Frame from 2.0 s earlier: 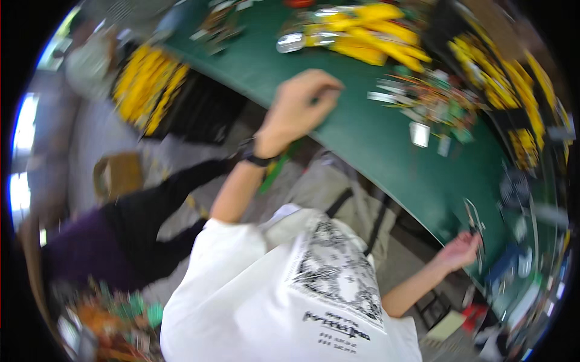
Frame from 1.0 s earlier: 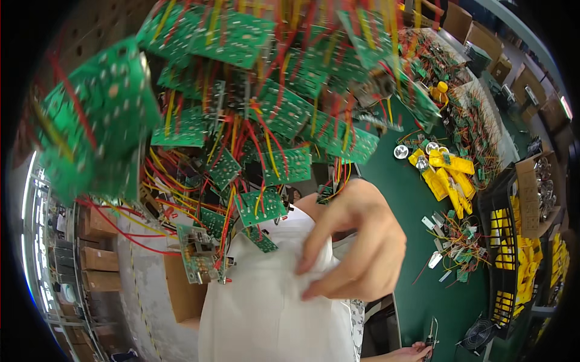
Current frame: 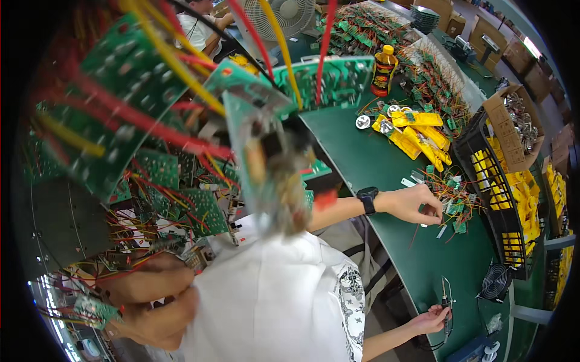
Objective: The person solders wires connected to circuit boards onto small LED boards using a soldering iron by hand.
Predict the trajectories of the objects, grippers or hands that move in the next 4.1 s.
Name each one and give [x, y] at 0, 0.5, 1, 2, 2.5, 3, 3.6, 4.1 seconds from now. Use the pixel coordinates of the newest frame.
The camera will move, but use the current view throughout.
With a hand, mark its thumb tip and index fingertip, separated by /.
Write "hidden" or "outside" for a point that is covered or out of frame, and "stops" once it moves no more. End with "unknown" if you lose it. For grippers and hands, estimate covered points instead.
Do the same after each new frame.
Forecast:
soldering iron with solder feed tube: [446, 302] [445, 305] [440, 307] [469, 293] [466, 295] stops
tangled bunch of wired circuit boards: [450, 196] [450, 196] [450, 196] [450, 196] [453, 190] [455, 192] [460, 204] [450, 197]
left hand: [435, 225]/[436, 222] [421, 218]/[421, 217] [410, 225]/[413, 223] [429, 226]/[434, 210] [440, 212]/[446, 211] [538, 165]/[532, 173] [452, 198]/[440, 203] [428, 218]/[434, 211]
right hand: [449, 309]/[449, 305] [448, 309]/[448, 306] [440, 309]/[443, 307] [471, 294]/[469, 294] [469, 299]/[469, 298] [470, 301]/[471, 299] stops

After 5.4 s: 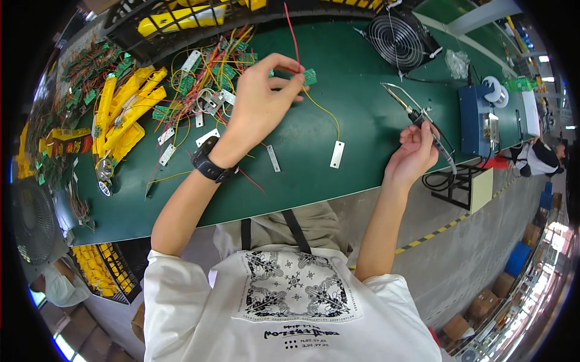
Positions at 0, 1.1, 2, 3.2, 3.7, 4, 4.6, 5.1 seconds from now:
soldering iron with solder feed tube: [418, 118] [411, 123] [403, 122] [385, 137] stops
green circuit board wired to a white LED board: [322, 104] [282, 135] [299, 126] [312, 127] stops
left hand: [302, 75]/[300, 71] [249, 119]/[245, 112] [292, 119]/[300, 111] [292, 140]/[297, 128] [291, 136]/[300, 126] stops
right hand: [428, 123]/[423, 120] [421, 127]/[419, 122] [416, 126]/[416, 120] [396, 139]/[393, 127] [391, 135]/[397, 124] stops

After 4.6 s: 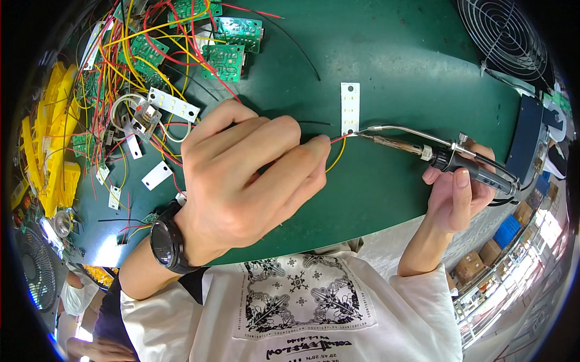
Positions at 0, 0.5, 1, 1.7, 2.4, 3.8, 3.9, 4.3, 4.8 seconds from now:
soldering iron with solder feed tube: [442, 157] [443, 157] [459, 148] [457, 125] [464, 110] [466, 119] [465, 118] [466, 123] [466, 127]
green circuit board wired to a white LED board: [341, 139] [343, 139] [345, 137] [325, 136] [42, 210] hidden hidden hidden hidden
green circuit board wired to a white LED board: hidden hidden hidden hidden hidden [323, 351] [363, 293] [250, 126] [279, 131]
left hand: [298, 149]/[319, 143] [301, 148]/[320, 141] [307, 162]/[325, 137] [299, 159]/[290, 151] [51, 239]/[53, 223] outside/[283, 359] [320, 338]/[318, 296] [246, 192]/[229, 196] [307, 205]/[311, 196]
right hand: [457, 172]/[463, 142] [460, 173]/[465, 143] [475, 160]/[475, 136] [469, 134]/[468, 119] [474, 119]/[469, 108] [477, 127]/[473, 114] [477, 128]/[474, 115] [478, 134]/[474, 120] [481, 138]/[476, 123]

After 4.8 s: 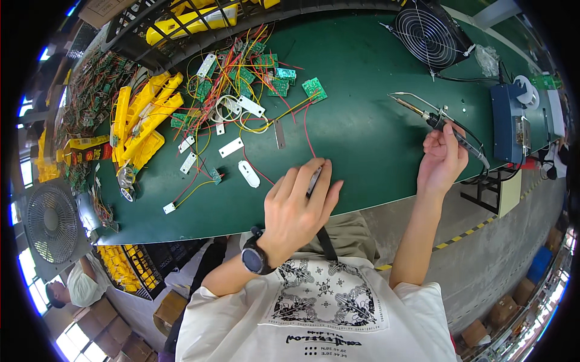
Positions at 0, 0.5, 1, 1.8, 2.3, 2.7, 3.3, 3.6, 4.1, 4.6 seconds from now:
green circuit board wired to a white LED board: [307, 127] [305, 122] [311, 124] [316, 110] [311, 135] [308, 120] [304, 120] [309, 151] [313, 155] [308, 156]
left hand: [325, 180]/[327, 166] [253, 134]/[253, 127] [293, 133]/[293, 119] [335, 154]/[340, 135] [310, 163]/[325, 138] [265, 124]/[287, 116] [273, 135]/[286, 126] [314, 148]/[317, 138] [316, 164]/[315, 158] [322, 208]/[314, 171]

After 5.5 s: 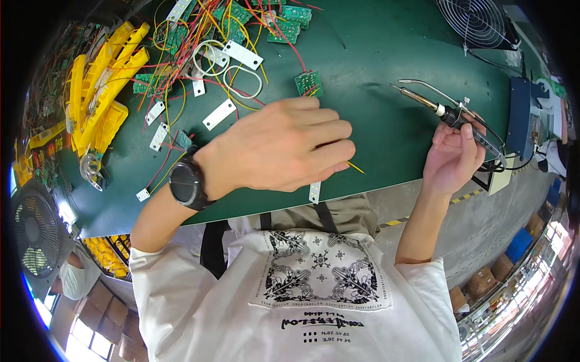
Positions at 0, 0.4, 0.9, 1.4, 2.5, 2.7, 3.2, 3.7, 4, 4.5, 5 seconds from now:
soldering iron with solder feed tube: [452, 116] [459, 140] [415, 175] [409, 177] [410, 175] [411, 175] [432, 157] [440, 129] [438, 122] [436, 116] [435, 116]
green circuit board wired to a white LED board: [313, 131] [313, 132] [320, 133] [323, 134] [330, 136] [331, 135] [326, 138] [318, 125] [310, 129] [58, 204] [70, 190]
left hand: [330, 171]/[325, 154] [307, 165]/[316, 156] [300, 174]/[309, 163] [296, 177]/[298, 165] [300, 175]/[298, 164] [302, 174]/[298, 164] [299, 175]/[304, 164] [304, 162]/[316, 150] [277, 157]/[282, 140] [51, 213]/[49, 203] [61, 201]/[53, 207]
right hand: [468, 127]/[466, 107] [477, 153]/[481, 129] [426, 185]/[432, 159] [417, 189]/[429, 164] [416, 187]/[430, 162] [419, 189]/[432, 163] [448, 168]/[447, 144] [455, 139]/[456, 121] [452, 129]/[451, 116] [449, 125]/[447, 111] [450, 124]/[448, 111]

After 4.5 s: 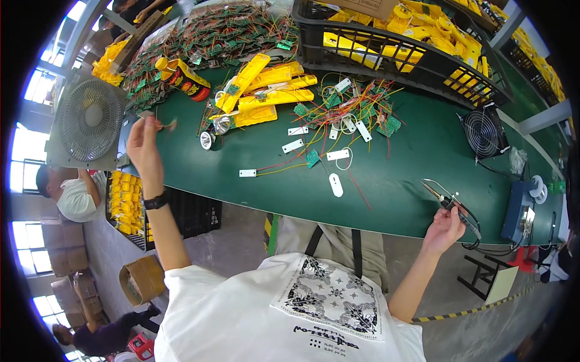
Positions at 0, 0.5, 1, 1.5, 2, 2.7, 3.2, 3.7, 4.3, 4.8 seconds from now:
green circuit board wired to a white LED board: [281, 167] [281, 167] [282, 166] [271, 118] [373, 190] [384, 191] [381, 191] [383, 182] stops
left hand: [149, 120]/[151, 114] [149, 126]/[138, 122] [314, 162]/[308, 153] [255, 120]/[258, 108] [375, 226]/[392, 219] [345, 204]/[360, 197] [368, 172]/[373, 168] [380, 162]/[382, 158] [370, 143]/[385, 150] [364, 180]/[375, 180]
right hand: [456, 208]/[457, 201] [457, 207]/[457, 200] [455, 204]/[454, 197] [456, 204]/[455, 197] [467, 212]/[466, 203] [465, 210]/[464, 201] [464, 210]/[462, 201] [464, 210]/[462, 201] [466, 214]/[464, 204] [467, 215]/[464, 204]

